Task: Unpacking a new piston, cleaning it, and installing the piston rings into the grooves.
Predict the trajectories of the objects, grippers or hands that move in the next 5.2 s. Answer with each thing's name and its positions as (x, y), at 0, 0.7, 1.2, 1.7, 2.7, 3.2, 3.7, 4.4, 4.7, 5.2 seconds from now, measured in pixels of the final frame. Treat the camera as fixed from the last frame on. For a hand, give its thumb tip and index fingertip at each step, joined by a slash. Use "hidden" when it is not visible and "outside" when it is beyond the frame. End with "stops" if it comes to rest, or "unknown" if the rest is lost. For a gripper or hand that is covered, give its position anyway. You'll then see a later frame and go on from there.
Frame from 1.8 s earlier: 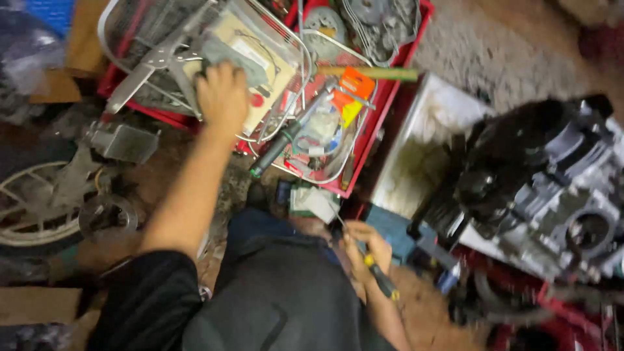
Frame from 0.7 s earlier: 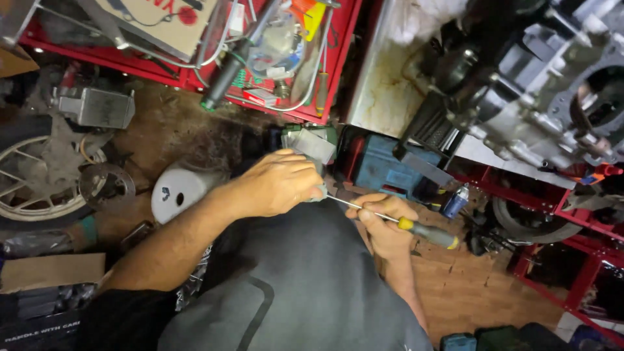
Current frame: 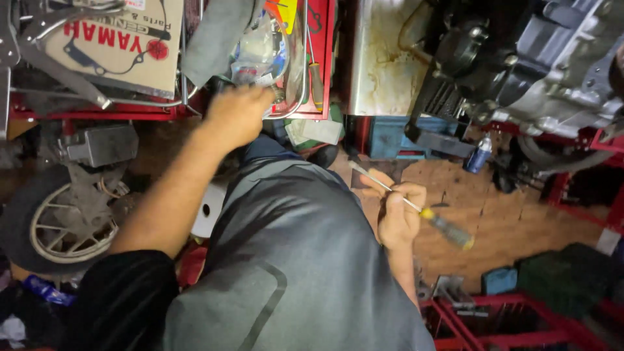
yellow and grey flathead screwdriver: (423, 212) (398, 233) (390, 292) (400, 301) (374, 317) (387, 311) (388, 318) (411, 311) stops
white cardboard packet of piston rings: hidden (315, 169) (328, 204) (331, 206) (333, 182) (344, 188) (354, 194) (357, 196) (355, 198) (360, 196)
left hand: (258, 110)/(269, 97) (313, 184)/(324, 139) (326, 205)/(339, 185) (327, 212)/(337, 187) (342, 202)/(335, 183) (350, 202)/(341, 193) (358, 210)/(349, 200) (359, 207)/(354, 202) stops
right hand: (391, 185)/(391, 183) (342, 193)/(362, 203) (343, 233)/(358, 248) (348, 244)/(363, 259) (333, 240)/(337, 249) (350, 240)/(358, 255) (355, 251)/(361, 262) (367, 243)/(373, 258) (374, 248)/(380, 259) (380, 245)/(375, 247)

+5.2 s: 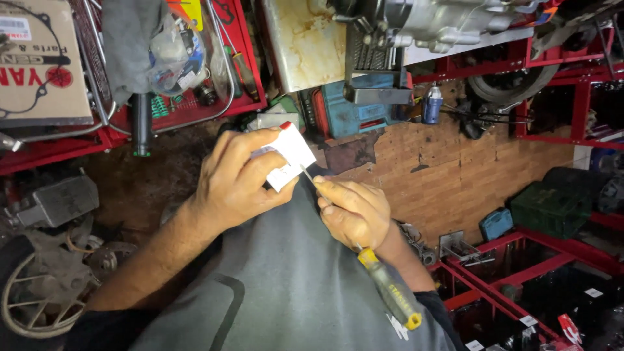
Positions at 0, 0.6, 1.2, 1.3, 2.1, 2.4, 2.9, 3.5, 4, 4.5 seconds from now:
yellow and grey flathead screwdriver: (368, 257) (383, 258) (393, 252) (394, 252) (436, 262) (459, 253) (468, 230) (416, 206) (402, 198) (401, 192)
white cardboard packet of piston rings: (287, 156) (303, 161) (333, 166) (331, 167) (366, 171) (396, 162) (386, 157) (378, 149) (362, 147) (373, 148)
left hand: (290, 164)/(281, 161) (313, 179)/(296, 150) (318, 185)/(319, 141) (315, 188)/(313, 140) (342, 189)/(356, 132) (397, 190)/(405, 131) (379, 173)/(397, 132) (371, 165)/(375, 143) (360, 175)/(360, 131) (365, 160)/(375, 132)
right hand: (321, 199)/(319, 204) (347, 206)/(335, 208) (370, 202)/(374, 195) (369, 199)/(376, 191) (403, 203)/(411, 198) (414, 194)/(422, 185) (454, 178)/(448, 160) (405, 150)/(417, 141) (386, 150)/(400, 139) (363, 144)/(376, 128)

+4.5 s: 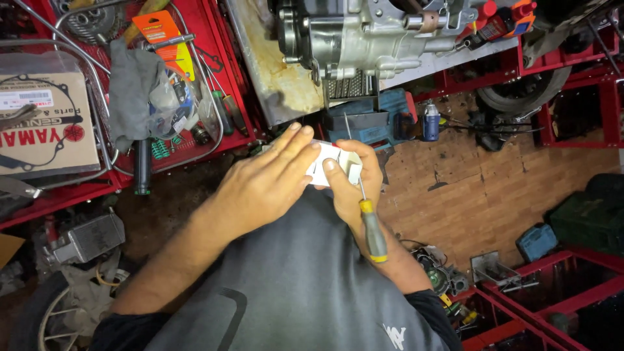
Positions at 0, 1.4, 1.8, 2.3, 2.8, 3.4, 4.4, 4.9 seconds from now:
yellow and grey flathead screwdriver: (366, 205) (342, 176) (335, 177) (337, 159) (319, 165) (353, 149) (478, 139) (469, 137)
white cardboard packet of piston rings: (327, 164) (274, 153) (269, 151) (272, 156) (262, 158) (281, 160) (405, 90) (417, 57)
left hand: (311, 175)/(317, 148) (253, 180)/(248, 143) (244, 175)/(248, 147) (255, 182)/(250, 146) (247, 179)/(241, 144) (251, 176)/(263, 140) (384, 89)/(389, 72) (390, 61)/(400, 47)
right hand: (324, 161)/(336, 144) (306, 139)/(301, 132) (307, 142)/(303, 135) (309, 130)/(302, 132) (271, 161)/(281, 135) (310, 135)/(305, 140) (469, 116)/(461, 110) (461, 115)/(450, 111)

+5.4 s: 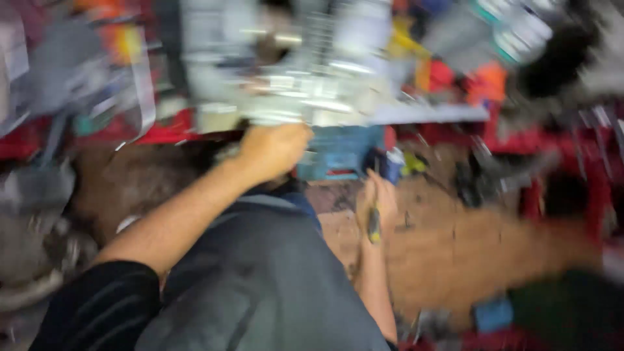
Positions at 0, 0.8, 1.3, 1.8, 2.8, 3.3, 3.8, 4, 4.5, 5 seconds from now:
yellow and grey flathead screwdriver: (373, 214) (150, 118) (122, 86) (114, 81) hidden hidden hidden hidden hidden hidden
grey cloth rag: (63, 73) (63, 73) (52, 68) (41, 63) (59, 83) stops
bunch of crumpled plastic parts bags: (103, 80) (103, 80) (65, 30) (15, 11) (81, 108) (113, 109) (112, 93) stops
small clear circlip bag with white label: hidden hidden hidden hidden hidden hidden (46, 22) (48, 71) (98, 141) (169, 232)
left hand: (299, 137)/(299, 131) (90, 99)/(90, 82) (25, 30)/(20, 28) outside (41, 135)/(37, 136) (75, 144)/(70, 143) (80, 135)/(75, 114) (26, 83)/(40, 75) (78, 137)/(92, 130) (155, 232)/(158, 220)
right hand: (373, 184)/(380, 175) (157, 138)/(164, 130) (128, 119)/(128, 107) (108, 117)/(122, 101) (87, 31)/(88, 31) (81, 23)/(94, 32) (48, 3)/(62, 10) (54, 62)/(70, 54) (105, 135)/(132, 144) (189, 228)/(187, 218)

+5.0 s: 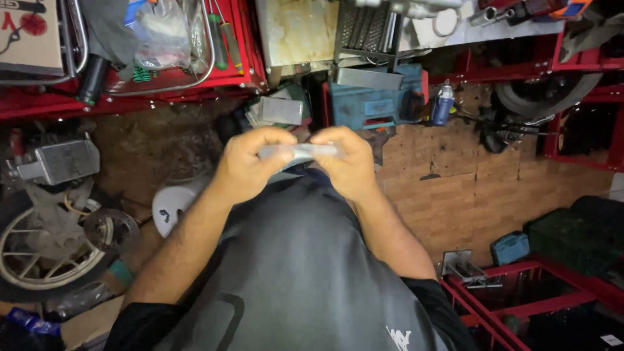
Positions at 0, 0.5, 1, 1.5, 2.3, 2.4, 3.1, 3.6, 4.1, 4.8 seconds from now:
small clear circlip bag with white label: (300, 152) (293, 167) (281, 168) (314, 176) (351, 146) (349, 145) (320, 122) (321, 127) (344, 104) (419, 28)
left hand: (291, 151)/(292, 139) (212, 142)/(202, 141) (230, 166)/(235, 151) (323, 167)/(331, 157) (374, 145)/(380, 142) (367, 143)/(373, 137) (292, 112)/(276, 107) (330, 116)/(328, 111) (375, 105)/(371, 103) (358, 112)/(359, 111)
right hand: (314, 149)/(316, 137) (297, 193)/(299, 193) (261, 185)/(271, 166) (341, 159)/(340, 164) (381, 138)/(380, 140) (372, 135)/(373, 138) (317, 115)/(317, 122) (341, 119)/(337, 124) (420, 89)/(417, 91) (463, 28)/outside

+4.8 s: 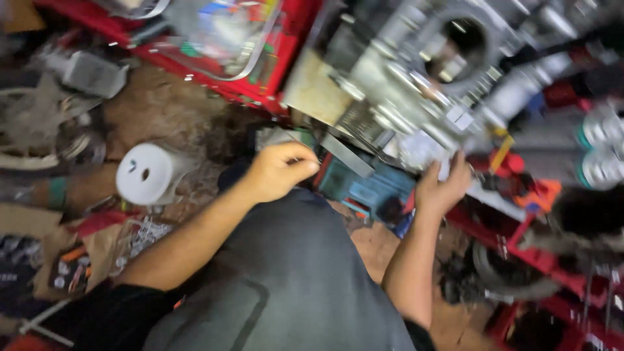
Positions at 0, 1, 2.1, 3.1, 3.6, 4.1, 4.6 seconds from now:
small clear circlip bag with white label: (421, 150) hidden hidden (383, 214) (383, 214) (376, 207) (403, 248)
left hand: (313, 165)/(315, 165) (192, 8)/(197, 4) outside outside unknown
right hand: (436, 162)/(460, 151) (245, 115)/(244, 114) (247, 122)/(248, 124) (273, 177)/(271, 177) (326, 229)/(327, 228) (363, 211)/(361, 214) (357, 245)/(356, 245)

